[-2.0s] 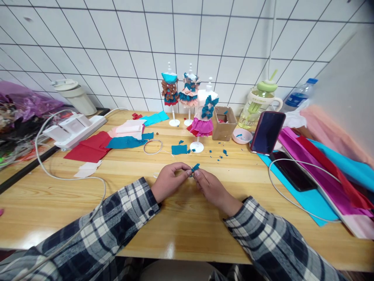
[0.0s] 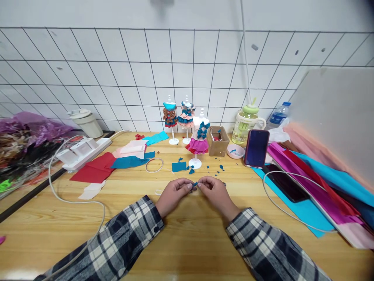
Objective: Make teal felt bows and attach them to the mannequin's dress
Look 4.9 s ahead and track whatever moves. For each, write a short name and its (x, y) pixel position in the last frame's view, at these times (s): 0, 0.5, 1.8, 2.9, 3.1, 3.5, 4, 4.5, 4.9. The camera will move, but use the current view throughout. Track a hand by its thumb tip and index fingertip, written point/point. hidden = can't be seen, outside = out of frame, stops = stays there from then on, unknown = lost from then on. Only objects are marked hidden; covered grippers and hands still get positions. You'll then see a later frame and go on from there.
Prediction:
small teal felt bow piece: (195, 185) (185, 180) (189, 184) (189, 185) (189, 184) (187, 184) (189, 185) (190, 182) (189, 180)
left hand: (195, 187)/(195, 187) (186, 177)/(185, 178) (188, 185)/(187, 187) (189, 187)/(188, 187) (189, 185)/(188, 184) (188, 185)/(187, 182) (189, 185)/(188, 186) (190, 184)/(187, 186) (188, 182)/(187, 181)
right hand: (198, 185)/(197, 186) (190, 182)/(189, 180) (191, 183)/(190, 179) (191, 184)/(192, 187) (192, 183)/(192, 185) (190, 187)/(190, 186) (190, 185)/(190, 184) (193, 180)/(192, 178) (192, 180)/(194, 179)

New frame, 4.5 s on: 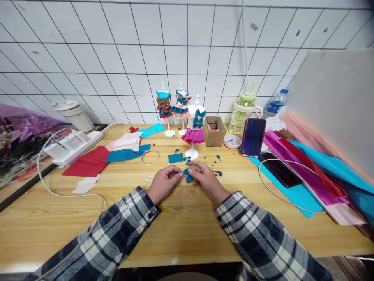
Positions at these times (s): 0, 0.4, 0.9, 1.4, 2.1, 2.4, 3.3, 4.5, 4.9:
thin white tape roll: (150, 157) (150, 157) (150, 157) (150, 157) (150, 157) (150, 157) (150, 157) (155, 153) (175, 156)
small teal felt bow piece: (186, 172) (186, 170) (185, 169) (186, 177) (183, 172) (183, 173) (168, 161) (183, 180) (183, 180)
small teal felt bow piece: (189, 179) (189, 179) (189, 179) (189, 175) (190, 170) (189, 171) (189, 179) stops
left hand: (186, 174)/(183, 176) (184, 172)/(183, 172) (185, 174)/(183, 173) (189, 179)/(187, 175) (187, 176)/(183, 177) (186, 176)/(182, 177) (173, 163)/(170, 164) (155, 160)/(155, 161) (175, 170)/(175, 167)
right hand: (188, 170)/(188, 168) (188, 170)/(190, 170) (187, 172)/(189, 174) (187, 173)/(188, 173) (187, 173)/(188, 169) (186, 174)/(188, 172) (189, 184)/(188, 179) (206, 164)/(204, 164) (189, 174)/(184, 176)

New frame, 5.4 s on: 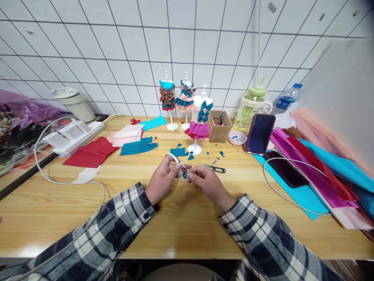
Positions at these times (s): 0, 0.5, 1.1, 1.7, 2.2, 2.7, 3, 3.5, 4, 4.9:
black thread snips: (215, 169) (215, 169) (215, 169) (215, 169) (208, 167) (202, 164) (190, 170) stops
thin white tape roll: (174, 162) (180, 162) (179, 171) (188, 169) (183, 164) (179, 166) (183, 167) (186, 169) stops
left hand: (183, 164)/(181, 163) (190, 174)/(176, 150) (190, 177)/(177, 153) (187, 175)/(191, 176) (183, 170)/(187, 167) (183, 165)/(188, 164) (186, 169)/(191, 168) (188, 172)/(193, 171) stops
right hand: (187, 175)/(187, 178) (185, 178)/(185, 182) (189, 177)/(188, 174) (194, 175)/(192, 175) (210, 167)/(211, 163) (204, 167)/(204, 166) (194, 172)/(193, 173) stops

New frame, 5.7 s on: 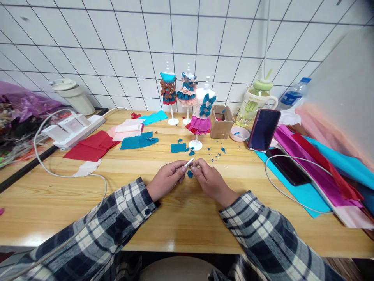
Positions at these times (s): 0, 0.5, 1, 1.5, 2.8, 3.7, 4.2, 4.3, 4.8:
black thread snips: (192, 165) (192, 165) (211, 165) (210, 167) hidden (227, 171) stops
thin white tape roll: (188, 165) (188, 165) (156, 152) (163, 167) (163, 168) (153, 168) stops
left hand: (188, 168)/(192, 165) (188, 169)/(193, 166) (165, 156)/(164, 158) (161, 158)/(164, 157) (165, 155)/(168, 155) (187, 169)/(187, 166) (189, 173)/(189, 173) (189, 168)/(187, 169) (193, 170)/(189, 162)
right hand: (193, 168)/(193, 171) (192, 168)/(194, 170) (208, 167)/(211, 164) (206, 170)/(205, 165) (202, 167)/(201, 150) (198, 164)/(204, 147) (198, 168)/(199, 167) (196, 171)/(198, 169) (194, 169)/(195, 168)

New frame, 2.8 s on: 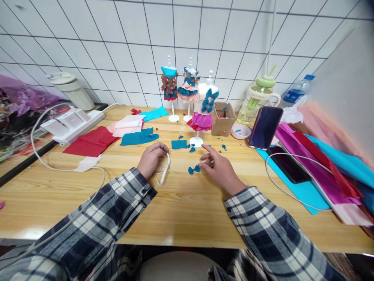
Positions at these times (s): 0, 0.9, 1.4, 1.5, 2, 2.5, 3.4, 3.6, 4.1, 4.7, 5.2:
thin white tape roll: (163, 164) (154, 163) stops
small teal felt bow piece: (197, 169) (197, 169) (197, 169) (194, 163) (194, 162) (193, 166) (191, 164) (191, 164) (190, 164) (188, 161) (193, 167)
left hand: (165, 152)/(168, 151) (187, 165)/(187, 163) (190, 169)/(189, 169) (189, 165)/(187, 166) (193, 167)/(190, 159) (195, 171)/(195, 171) (193, 169)/(191, 169) (193, 170)/(191, 170) (191, 168)/(191, 171) (189, 164)/(190, 167) (194, 172)/(193, 172)
right hand: (202, 164)/(202, 147) (199, 161)/(204, 144) (198, 165)/(199, 164) (197, 167)/(198, 166) (194, 165)/(196, 164) (193, 167)/(195, 167) (195, 168)/(193, 168) (194, 168)/(194, 167) (194, 169)/(191, 168) (196, 168)/(188, 165) (194, 167)/(192, 161)

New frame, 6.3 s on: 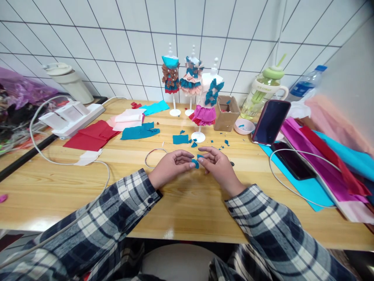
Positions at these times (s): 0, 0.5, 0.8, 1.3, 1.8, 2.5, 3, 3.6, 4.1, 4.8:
black thread snips: (231, 164) (214, 160) (211, 156) (211, 154) (219, 149) (219, 149) (219, 149) (219, 149) (219, 149) (195, 160)
small teal felt bow piece: (195, 164) (186, 156) (185, 156) (187, 157) (189, 165) (191, 163) (192, 166) (194, 168) (193, 167) (188, 158)
small teal felt bow piece: (200, 157) (193, 154) (193, 154) (193, 154) (195, 163) (188, 174) stops
left hand: (197, 167)/(195, 160) (192, 159)/(189, 162) (192, 159)/(187, 162) (192, 161)/(187, 162) (189, 164)/(188, 168) (194, 166)/(191, 168) (194, 167)/(194, 169) (195, 168)/(197, 171) (194, 167)/(194, 170) (189, 157)/(189, 160)
right hand: (198, 159)/(198, 150) (211, 160)/(214, 152) (212, 158)/(214, 157) (210, 159)/(211, 152) (200, 163)/(198, 162) (193, 170)/(192, 156) (192, 178)/(187, 162) (196, 165)/(193, 166) (203, 161)/(201, 155) (200, 159)/(195, 164)

